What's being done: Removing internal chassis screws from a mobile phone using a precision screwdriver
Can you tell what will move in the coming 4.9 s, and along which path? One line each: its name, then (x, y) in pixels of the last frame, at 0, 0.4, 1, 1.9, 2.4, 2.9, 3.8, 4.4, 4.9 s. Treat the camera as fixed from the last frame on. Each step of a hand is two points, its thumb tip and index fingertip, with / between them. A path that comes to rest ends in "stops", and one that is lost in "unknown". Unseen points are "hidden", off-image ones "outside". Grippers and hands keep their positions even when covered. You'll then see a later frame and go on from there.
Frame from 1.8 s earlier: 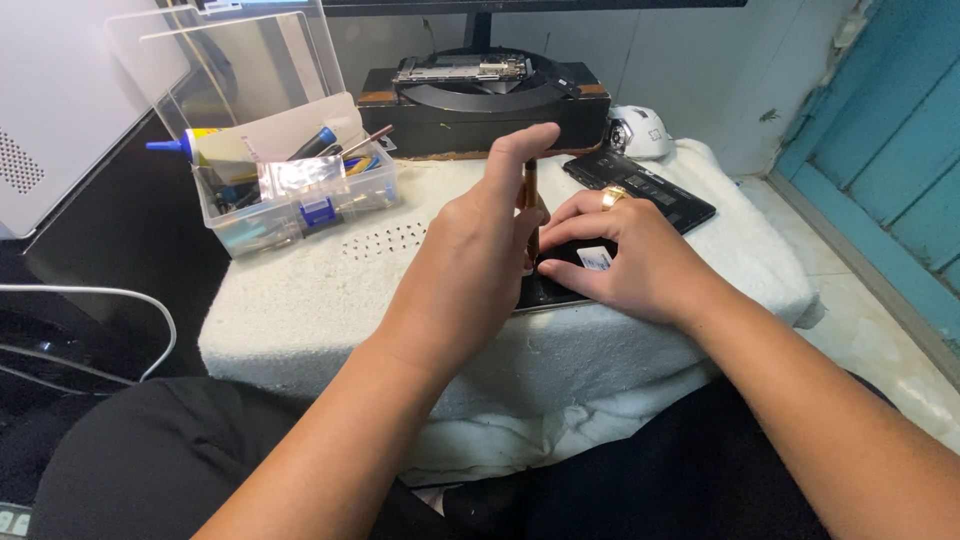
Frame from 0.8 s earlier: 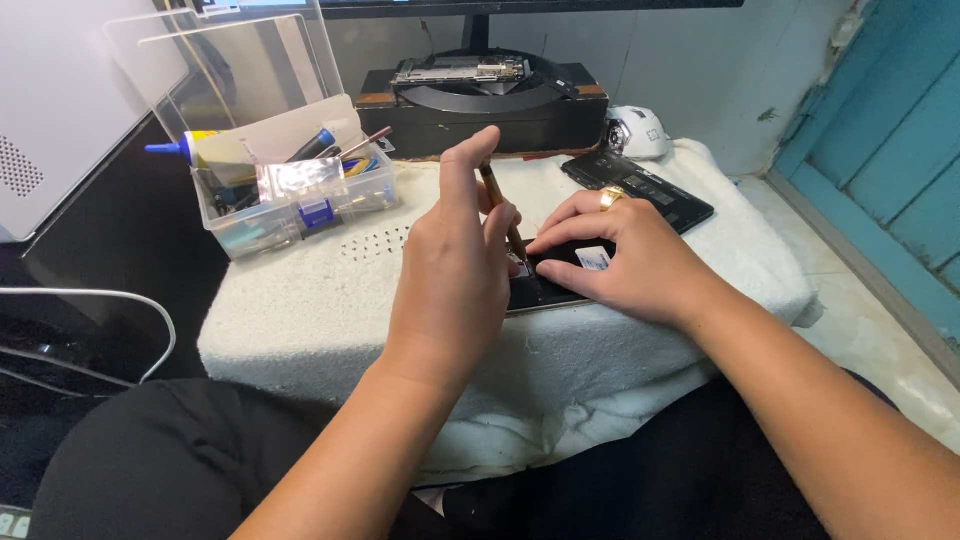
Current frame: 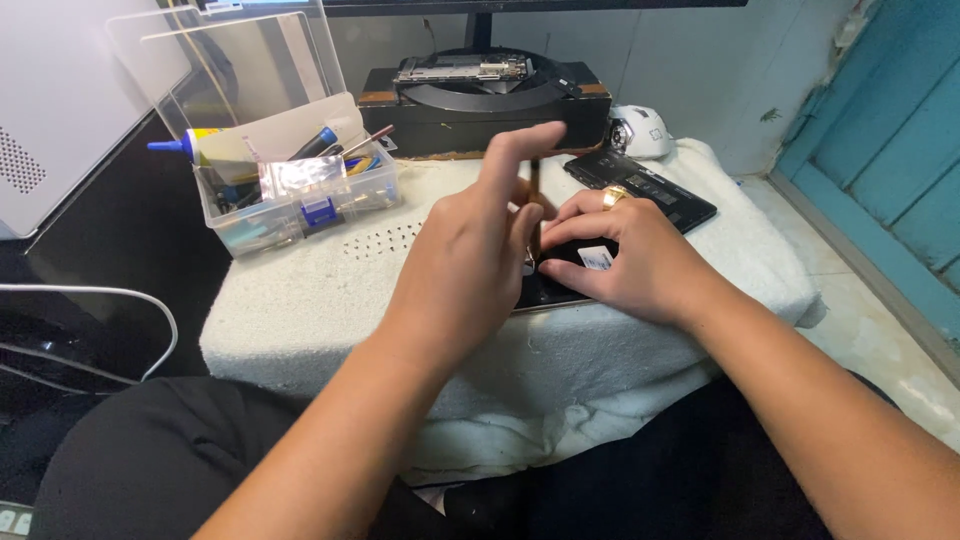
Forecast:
gold precision screwdriver: (534, 206) (542, 202) (543, 205) (526, 207) (401, 173) (287, 202) (490, 221) (519, 226) (559, 223)
left hand: (527, 208)/(552, 137) (526, 215)/(564, 127) (531, 226)/(568, 128) (532, 235)/(537, 135) (429, 196)/(401, 130) (308, 204)/(286, 204) (503, 236)/(476, 154) (529, 245)/(520, 161) (561, 247)/(592, 167)
right hand: (545, 270)/(538, 252) (541, 272)/(540, 259) (543, 273)/(537, 255) (540, 270)/(534, 256) (541, 270)/(532, 257) (543, 268)/(532, 258) (542, 270)/(531, 257) (543, 269)/(534, 257) (549, 267)/(556, 273)

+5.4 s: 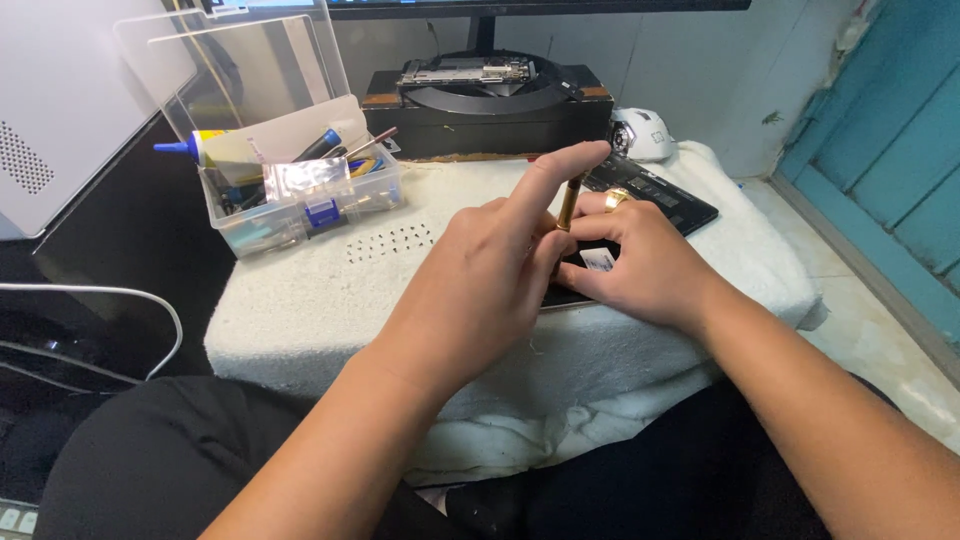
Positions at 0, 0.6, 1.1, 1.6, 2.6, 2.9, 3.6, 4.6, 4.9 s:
gold precision screwdriver: (564, 222) (550, 226) (540, 230) (523, 221) (287, 195) (255, 184) (435, 234) (467, 233) (478, 234)
left hand: (546, 246)/(599, 155) (558, 256)/(577, 156) (551, 257)/(557, 157) (536, 255)/(521, 143) (308, 195)/(289, 194) (281, 184)/(260, 178) (453, 251)/(412, 172) (463, 264)/(473, 165) (491, 257)/(496, 166)
right hand: (542, 266)/(549, 271) (547, 265)/(554, 268) (544, 266)/(549, 264) (543, 271)/(538, 256) (542, 270)/(533, 260) stops

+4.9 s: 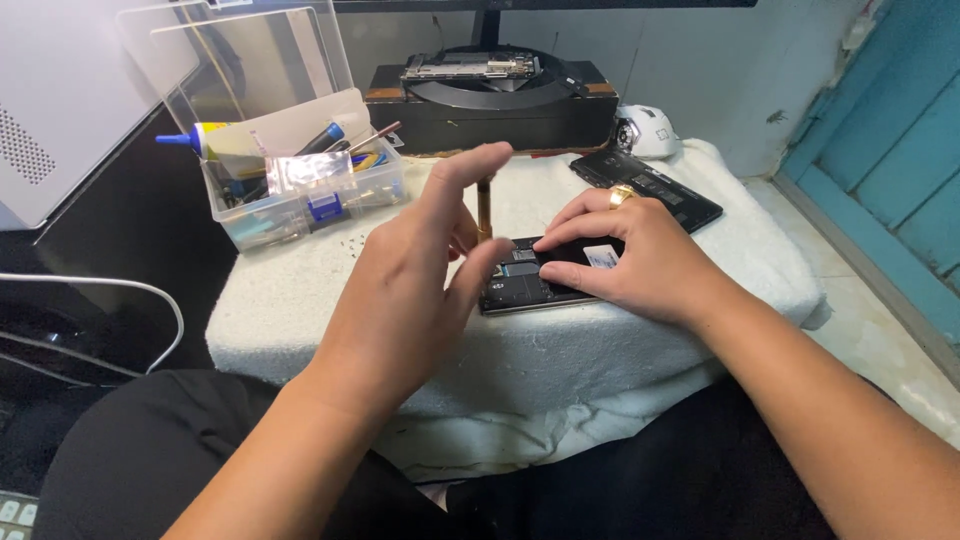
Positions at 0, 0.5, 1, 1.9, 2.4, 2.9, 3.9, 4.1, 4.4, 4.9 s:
gold precision screwdriver: (485, 228) (490, 227) (476, 226) (293, 187) (278, 194) (288, 181) (329, 187) (340, 193) (346, 193) (401, 225)
opened phone with white label: (570, 270) (570, 270) (570, 270) (570, 270) (570, 270) (570, 270) (569, 266) (573, 264) (569, 210) (570, 209)
left hand: (497, 252)/(504, 160) (493, 258)/(508, 151) (479, 258)/(482, 148) (318, 194)/(293, 174) (296, 186)/(270, 182) (286, 186)/(299, 190) (326, 197)/(332, 211) (330, 204)/(342, 204) (338, 204)/(347, 207) (428, 244)/(416, 244)
right hand: (541, 273)/(536, 256) (543, 273)/(537, 257) (543, 272)/(538, 256) (543, 272)/(538, 256) (544, 272)/(539, 256) (570, 227)/(550, 235) (544, 313)/(530, 233) (533, 271)/(531, 249) (562, 171)/(566, 192) (581, 179)/(575, 161)

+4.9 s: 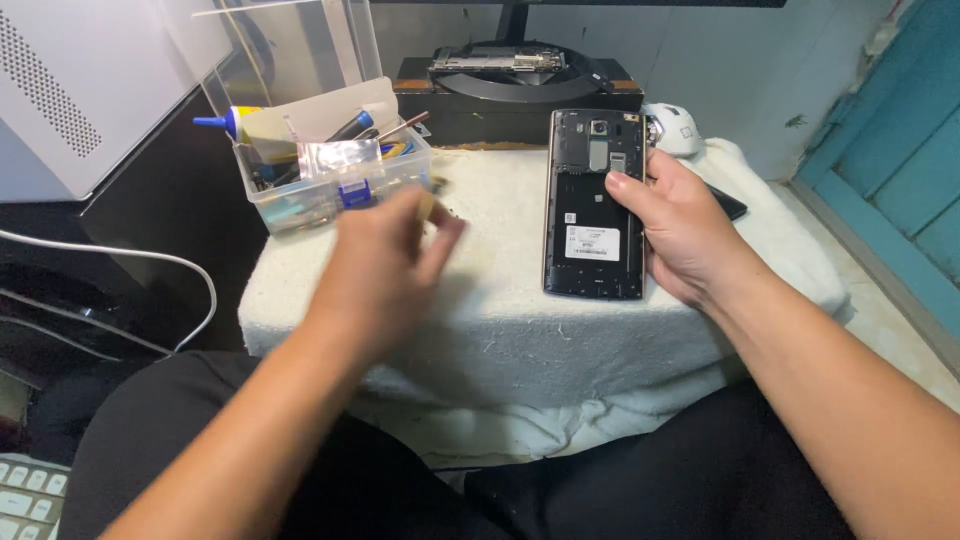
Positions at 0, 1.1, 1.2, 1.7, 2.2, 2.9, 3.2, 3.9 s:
gold precision screwdriver: (430, 213) (512, 166) (507, 160) (522, 165) (522, 202) (499, 197) (462, 184) (367, 166)
opened phone with white label: (595, 204) (531, 162) (524, 157) (518, 166) stops
black phone with rounded corners: (693, 185) (693, 185) (693, 185) (693, 185) (668, 183) (638, 217) (592, 255) (583, 257)
left hand: (457, 233)/(444, 233) (540, 174)/(552, 184) (532, 166)/(539, 173) (540, 179)/(560, 190) (531, 216)/(551, 247) (513, 206)/(528, 244) (479, 185)/(498, 224) (386, 151)/(369, 142)
right hand: (609, 173)/(602, 157) (679, 133)/(665, 125) (674, 136)/(659, 128) (643, 153)/(640, 132) (640, 199)/(666, 171) (640, 250)/(649, 194) (599, 291)/(577, 224) (539, 284)/(537, 234)

